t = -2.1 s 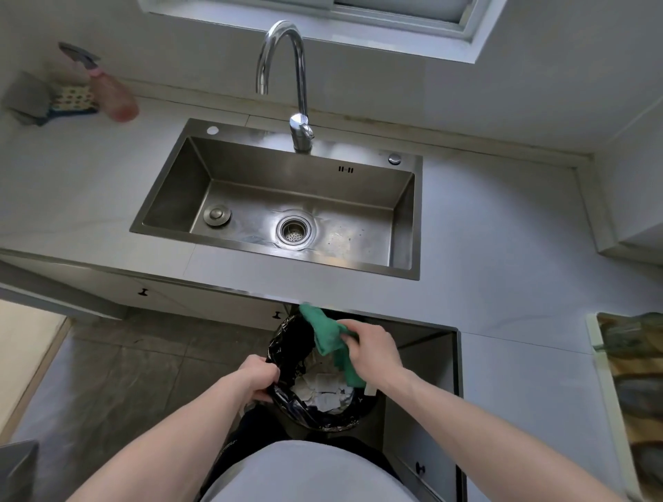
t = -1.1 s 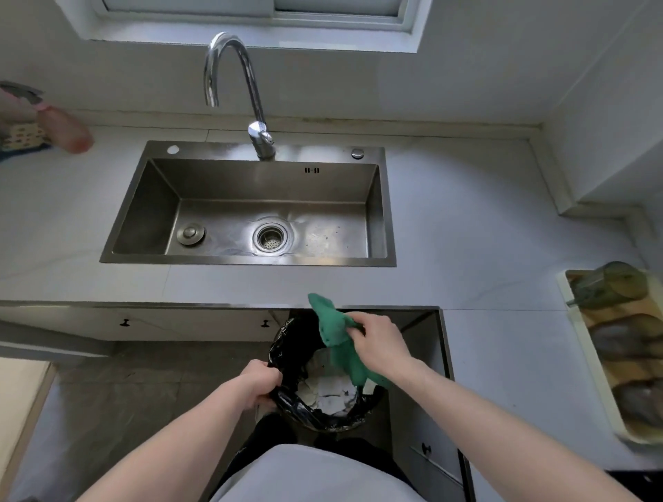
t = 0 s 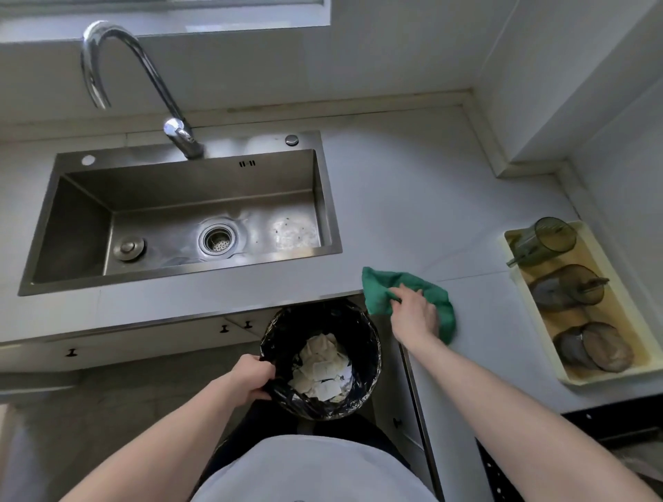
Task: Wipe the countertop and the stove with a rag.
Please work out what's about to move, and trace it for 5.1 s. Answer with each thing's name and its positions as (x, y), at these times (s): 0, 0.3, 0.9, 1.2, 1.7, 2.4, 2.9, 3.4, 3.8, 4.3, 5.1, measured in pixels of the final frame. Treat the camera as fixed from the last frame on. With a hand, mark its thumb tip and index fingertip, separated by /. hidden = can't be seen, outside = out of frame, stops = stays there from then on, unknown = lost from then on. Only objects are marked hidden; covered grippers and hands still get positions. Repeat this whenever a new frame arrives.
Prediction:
green rag: (404, 290) (327, 332) (480, 305) (394, 303) (388, 205) (344, 149) (353, 201) (380, 227) (452, 210) (399, 237) (460, 256)
trash bin with black liner: (321, 360) (326, 367) (340, 359) (340, 359) (339, 356) (334, 351) (339, 350) (342, 354) stops
left hand: (269, 376)/(276, 375) (275, 375)/(280, 374) (286, 372)/(291, 370) (286, 370)/(292, 369) (281, 366)/(286, 364) (277, 357)/(287, 352) (281, 358)/(292, 354) (285, 355)/(294, 355) (288, 356)/(296, 355) (289, 359)/(299, 358) (285, 360)/(294, 362)
right hand: (395, 301)/(389, 290) (342, 326)/(330, 318) (487, 312)/(485, 306) (394, 308)/(387, 302) (397, 200)/(389, 196) (352, 153)/(347, 150) (365, 214)/(343, 201) (401, 231)/(382, 219) (457, 224)/(454, 208) (409, 257)/(391, 236) (481, 271)/(471, 247)

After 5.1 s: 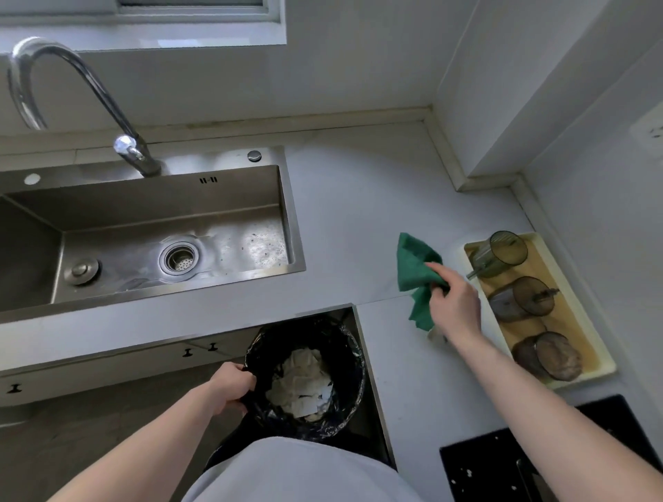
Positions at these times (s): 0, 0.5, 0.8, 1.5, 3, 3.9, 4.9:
green rag: (418, 273) (372, 323) (313, 349) (394, 350) (334, 420) (487, 444) (359, 491)
trash bin with black liner: (306, 378) (308, 381) (302, 388) (311, 383) (296, 417) (312, 450) (319, 499)
left hand: (245, 386)/(255, 388) (250, 388)/(259, 388) (254, 387)/(259, 388) (253, 389)/(260, 389) (248, 394)/(256, 396) (256, 431)/(263, 432) (271, 474)/(279, 477)
right hand: (439, 288)/(428, 264) (387, 348)/(371, 321) (340, 356)/(322, 332) (404, 370)/(400, 349) (348, 442)/(347, 417) (498, 463)/(496, 440) (382, 498)/(375, 471)

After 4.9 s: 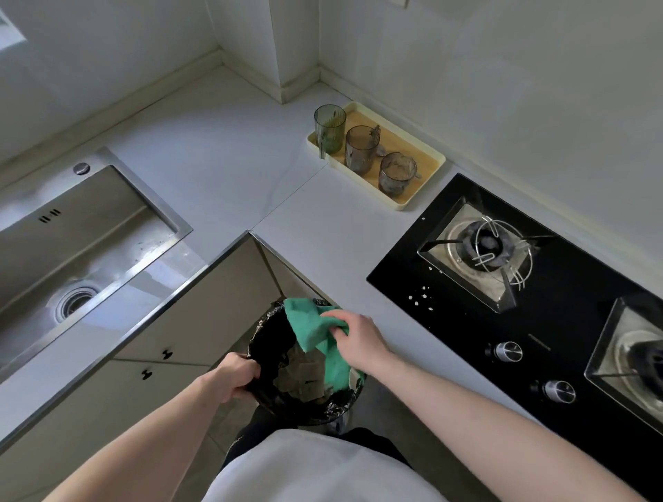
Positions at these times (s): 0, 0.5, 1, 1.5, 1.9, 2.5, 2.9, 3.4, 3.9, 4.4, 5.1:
green rag: (317, 333) (437, 294) (324, 350) (409, 277) (421, 272) (349, 321) (350, 313) (379, 290) (321, 352) (370, 296) (322, 369)
trash bin with black liner: (301, 367) (312, 365) (310, 376) (316, 370) (315, 370) (314, 369) (315, 370) (315, 370) (310, 373) (314, 368) (309, 372)
right hand: (334, 325)/(321, 314) (449, 301)/(444, 286) (346, 359)/(331, 345) (421, 286)/(419, 270) (427, 277)/(431, 263) (365, 332)/(353, 317) (367, 317)/(360, 301) (390, 305)/(385, 288) (338, 355)/(328, 340) (376, 305)/(383, 292) (333, 365)/(333, 350)

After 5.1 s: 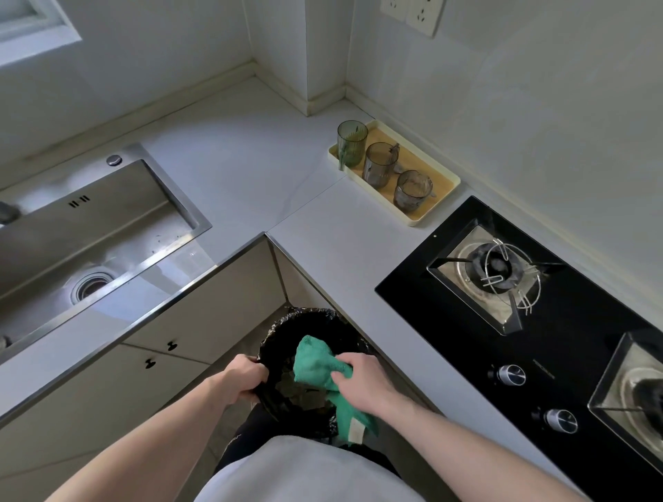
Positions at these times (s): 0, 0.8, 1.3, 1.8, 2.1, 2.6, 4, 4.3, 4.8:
green rag: (324, 373) (430, 228) (401, 243) (318, 328) (388, 296) (329, 345) (662, 498) outside outside
trash bin with black liner: (311, 375) (298, 356) (300, 351) (302, 364) (313, 370) (318, 387) (404, 486) outside outside
left hand: (260, 381)/(269, 381) (243, 371)/(252, 369) (245, 367)/(251, 362) (250, 375)/(258, 374) (257, 384)/(267, 383) (268, 389)/(272, 391) (348, 477)/(348, 476) outside outside
right hand: (336, 370)/(336, 355) (449, 232)/(448, 222) (409, 252)/(402, 244) (336, 335)/(323, 323) (402, 305)/(393, 292) (344, 354)/(335, 341) outside outside/(627, 496) outside

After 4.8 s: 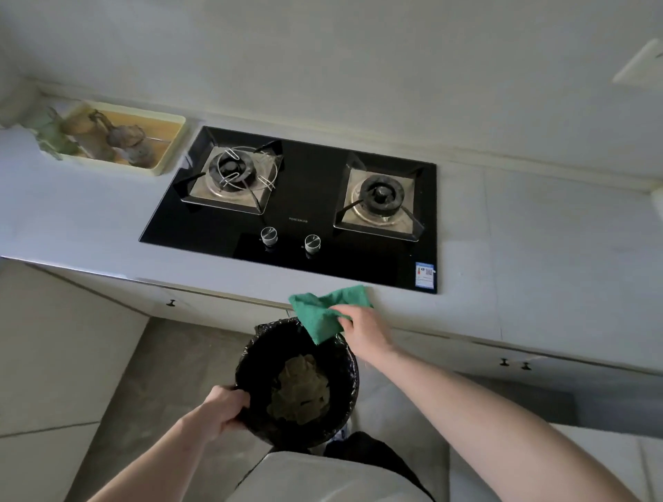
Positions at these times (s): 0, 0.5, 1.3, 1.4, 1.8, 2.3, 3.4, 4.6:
green rag: (324, 312) (405, 269) (426, 289) (440, 279) (414, 262) (480, 282) (459, 318) (459, 215)
trash bin with black liner: (297, 385) (302, 383) (356, 385) (364, 384) (374, 384) (379, 384) (403, 389) (403, 388)
left hand: (245, 409)/(253, 405) (250, 403)/(257, 397) (315, 419)/(319, 414) (324, 418)/(327, 413) (335, 419)/(339, 413) (343, 424)/(346, 416) (362, 426)/(366, 422) (366, 427)/(369, 418)
right hand: (341, 316)/(331, 305) (424, 284)/(417, 267) (439, 294)/(425, 283) (460, 286)/(445, 274) (423, 267)/(407, 258) (496, 289)/(475, 280) (463, 327)/(450, 317) (473, 218)/(468, 211)

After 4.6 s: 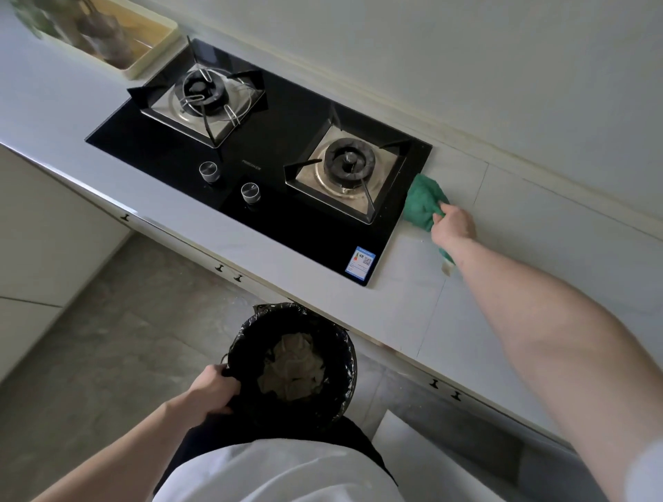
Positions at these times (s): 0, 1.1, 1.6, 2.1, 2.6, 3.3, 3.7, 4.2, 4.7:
green rag: (426, 207) (303, 324) (427, 275) (317, 334) (424, 233) (299, 357) (392, 212) (394, 211) (352, 280)
right hand: (438, 215)/(439, 205) (325, 322)/(311, 312) (437, 289)/(433, 279) (334, 323)/(324, 311) (434, 242)/(430, 233) (320, 349)/(307, 340) (408, 220)/(404, 224) (383, 223)/(393, 206) (353, 294)/(355, 285)

